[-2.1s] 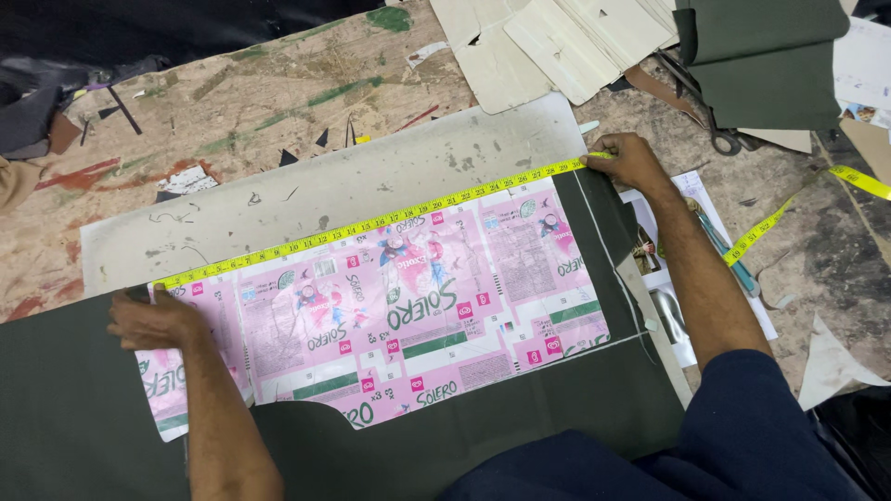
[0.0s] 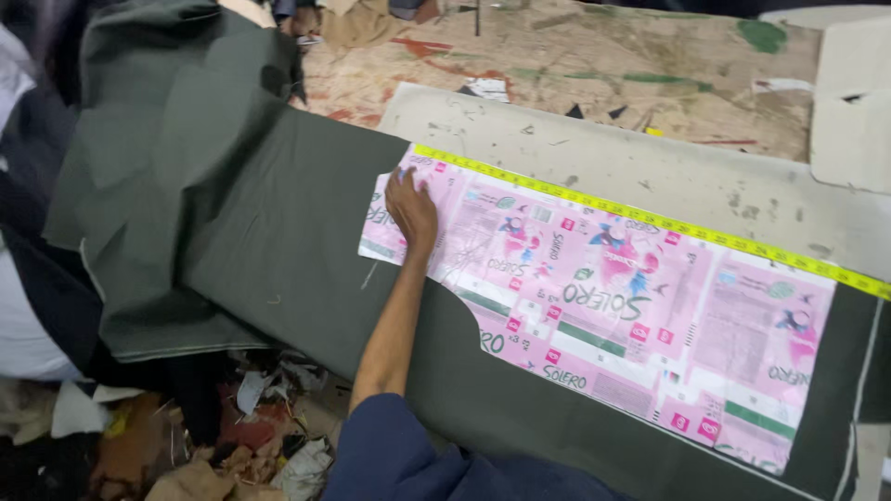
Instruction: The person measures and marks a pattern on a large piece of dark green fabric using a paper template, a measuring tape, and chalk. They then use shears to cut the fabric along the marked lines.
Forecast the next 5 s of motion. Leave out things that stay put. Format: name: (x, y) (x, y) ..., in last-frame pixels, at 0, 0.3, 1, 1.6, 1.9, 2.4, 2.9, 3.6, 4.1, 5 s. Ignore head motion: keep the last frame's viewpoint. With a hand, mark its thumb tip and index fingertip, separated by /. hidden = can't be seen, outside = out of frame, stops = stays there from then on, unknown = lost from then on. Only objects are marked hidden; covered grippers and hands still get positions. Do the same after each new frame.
pink printed paper template: (599, 295) (582, 305) (579, 303) (579, 301) (548, 270) (548, 276) (563, 277) (563, 277) (563, 277) (561, 254)
small white tailor's chalk: hidden hidden hidden hidden hidden outside (703, 455) (640, 401) (487, 248) (395, 137)
left hand: (423, 189)/(411, 171) (360, 268)/(344, 251) (367, 263)/(350, 244) (378, 264)/(365, 245) (366, 263)/(363, 245) (374, 255)/(378, 241) (387, 251)/(382, 239) (373, 268)/(359, 248) (375, 185)/(364, 154) (347, 227)/(351, 201)

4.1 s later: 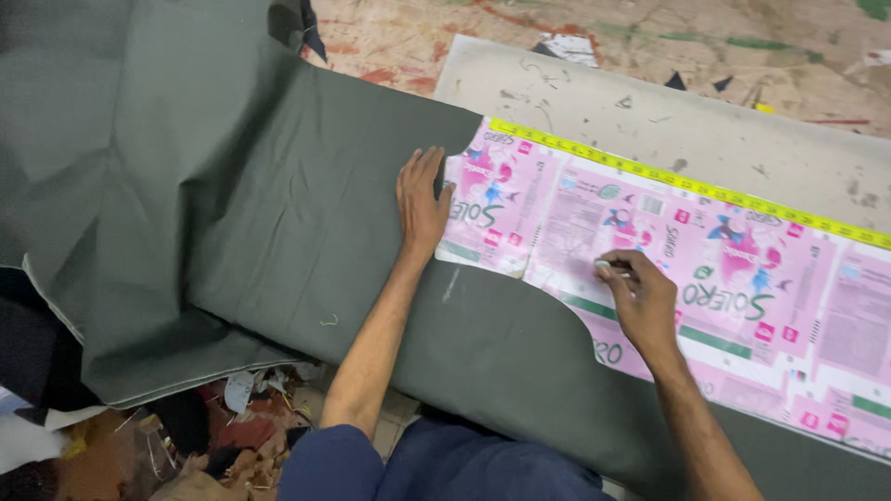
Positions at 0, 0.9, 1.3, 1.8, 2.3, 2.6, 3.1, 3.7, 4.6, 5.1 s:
pink printed paper template: (689, 271) (625, 244) (626, 249) (646, 252) stops
small white tailor's chalk: (604, 266) (471, 127) (469, 123) (423, 121) (403, 128) (424, 119) (456, 85) (468, 131) (412, 159) (397, 271)
left hand: (450, 187)/(440, 150) (424, 240)/(426, 207) (427, 238)/(426, 208) (419, 225)/(415, 193) (417, 194)/(408, 150) (417, 191)/(408, 149) (415, 189)/(410, 154) (416, 208)/(415, 169) (447, 143)/(449, 142) (428, 157)/(437, 144)
right hand: (604, 272)/(607, 260) (478, 136)/(469, 117) (478, 131)/(469, 112) (436, 127)/(421, 112) (420, 136)/(405, 124) (449, 123)/(428, 117) (463, 87)/(457, 75) (473, 143)/(466, 124) (404, 160)/(414, 153) (392, 277)/(401, 262)

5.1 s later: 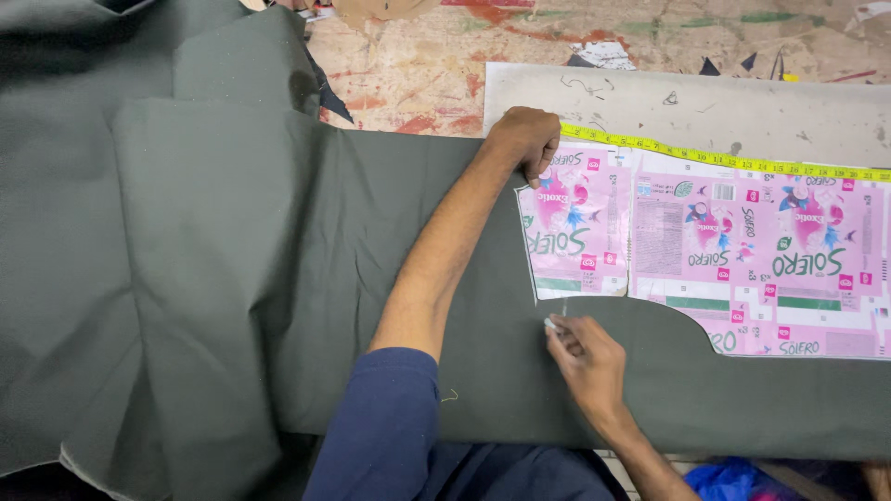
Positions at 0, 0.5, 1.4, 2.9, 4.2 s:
yellow measuring tape: (738, 163) (738, 163) (738, 163) (738, 163) (812, 161)
small white tailor's chalk: (553, 324) (627, 374) (720, 408) (612, 306) hidden
left hand: (525, 185)/(535, 170) (534, 220)/(521, 176) (532, 233)/(505, 187) (535, 225)/(526, 184) (525, 225)/(517, 198)
right hand: (549, 331)/(555, 314) (627, 375)/(630, 363) (725, 418)/(722, 397) (612, 310)/(617, 297) (633, 145)/(647, 115)

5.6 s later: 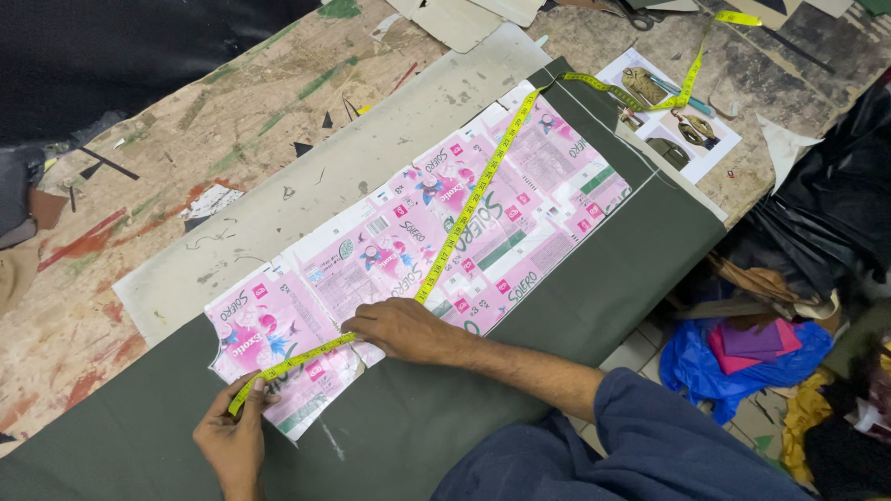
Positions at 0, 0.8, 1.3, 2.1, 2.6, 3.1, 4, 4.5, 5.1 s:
yellow measuring tape: (466, 212) (437, 289) (440, 343) (402, 361) (380, 368) (373, 373) (378, 388) (376, 387) (386, 379)
left hand: (258, 383)/(256, 374) (239, 356)/(230, 357) (224, 322)/(216, 317) (222, 321)/(193, 304) stops
right hand: (360, 344)/(346, 328) (371, 411)/(345, 393) (315, 428)/(302, 415) (308, 428)/(308, 421) (312, 433)/(313, 430) (314, 433)/(314, 425) (315, 448)/(314, 438) (321, 463)/(307, 446) (333, 466)/(317, 441)

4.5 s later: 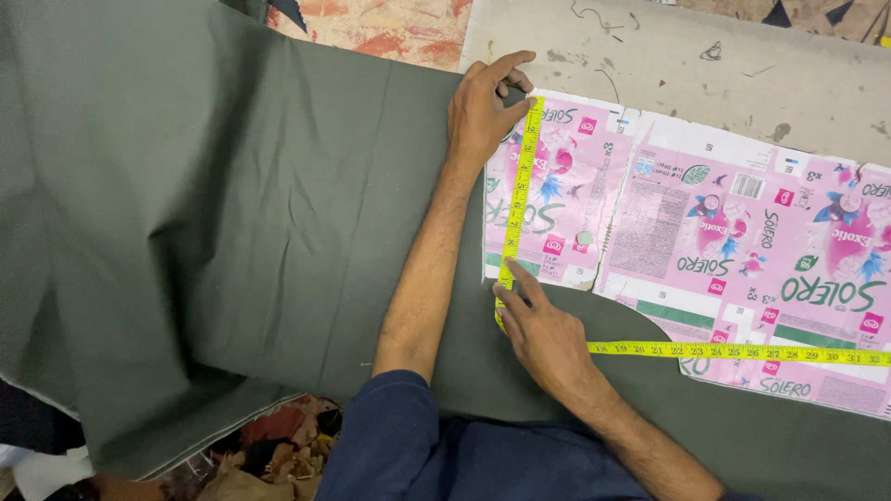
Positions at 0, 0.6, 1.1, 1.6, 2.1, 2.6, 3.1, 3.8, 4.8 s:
yellow measuring tape: (661, 349) (665, 348) (668, 346) (675, 331) (673, 322) (675, 325) (666, 325) (669, 331) (732, 225)
left hand: (531, 104)/(532, 54) (531, 103)/(531, 53) (530, 104)/(531, 52) (530, 107)/(529, 57) (528, 111)/(515, 37) (529, 114)/(517, 39) (528, 111)/(526, 44) (526, 108)/(517, 45) (491, 147)/(485, 102)
right hand: (498, 314)/(497, 287) (499, 321)/(502, 289) (497, 319)/(502, 289) (485, 331)/(502, 289) (483, 335)/(500, 289) (483, 342)/(501, 292) (516, 331)/(498, 286) (531, 327)/(521, 276) (577, 257)/(583, 242)

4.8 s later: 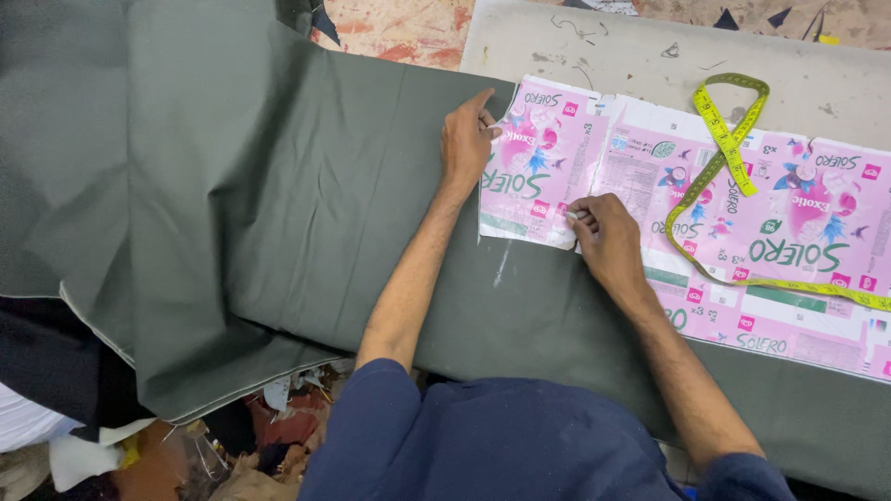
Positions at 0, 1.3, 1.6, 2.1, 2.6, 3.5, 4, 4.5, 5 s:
pink printed paper template: (703, 225) (703, 225) (703, 225) (703, 225) (703, 225) (703, 225) (746, 217) stops
small white tailor's chalk: (572, 216) (496, 228) (578, 240) (677, 319) (766, 354) (766, 355) (768, 356) (765, 356) (758, 351)
left hand: (495, 131)/(491, 90) (496, 197)/(514, 139) (498, 198)/(515, 140) (497, 196)/(515, 137) (520, 171)/(503, 98) (563, 124)/(580, 85) (761, 130)/(788, 102) (779, 100)/(789, 92) (780, 91)/(793, 87)
right hand: (570, 222)/(575, 208) (506, 238)/(502, 226) (579, 249)/(578, 238) (675, 322)/(686, 311) (766, 354)/(776, 351) (767, 362)/(774, 359) (763, 359)/(776, 351) (762, 358)/(770, 353) (756, 352)/(764, 348)

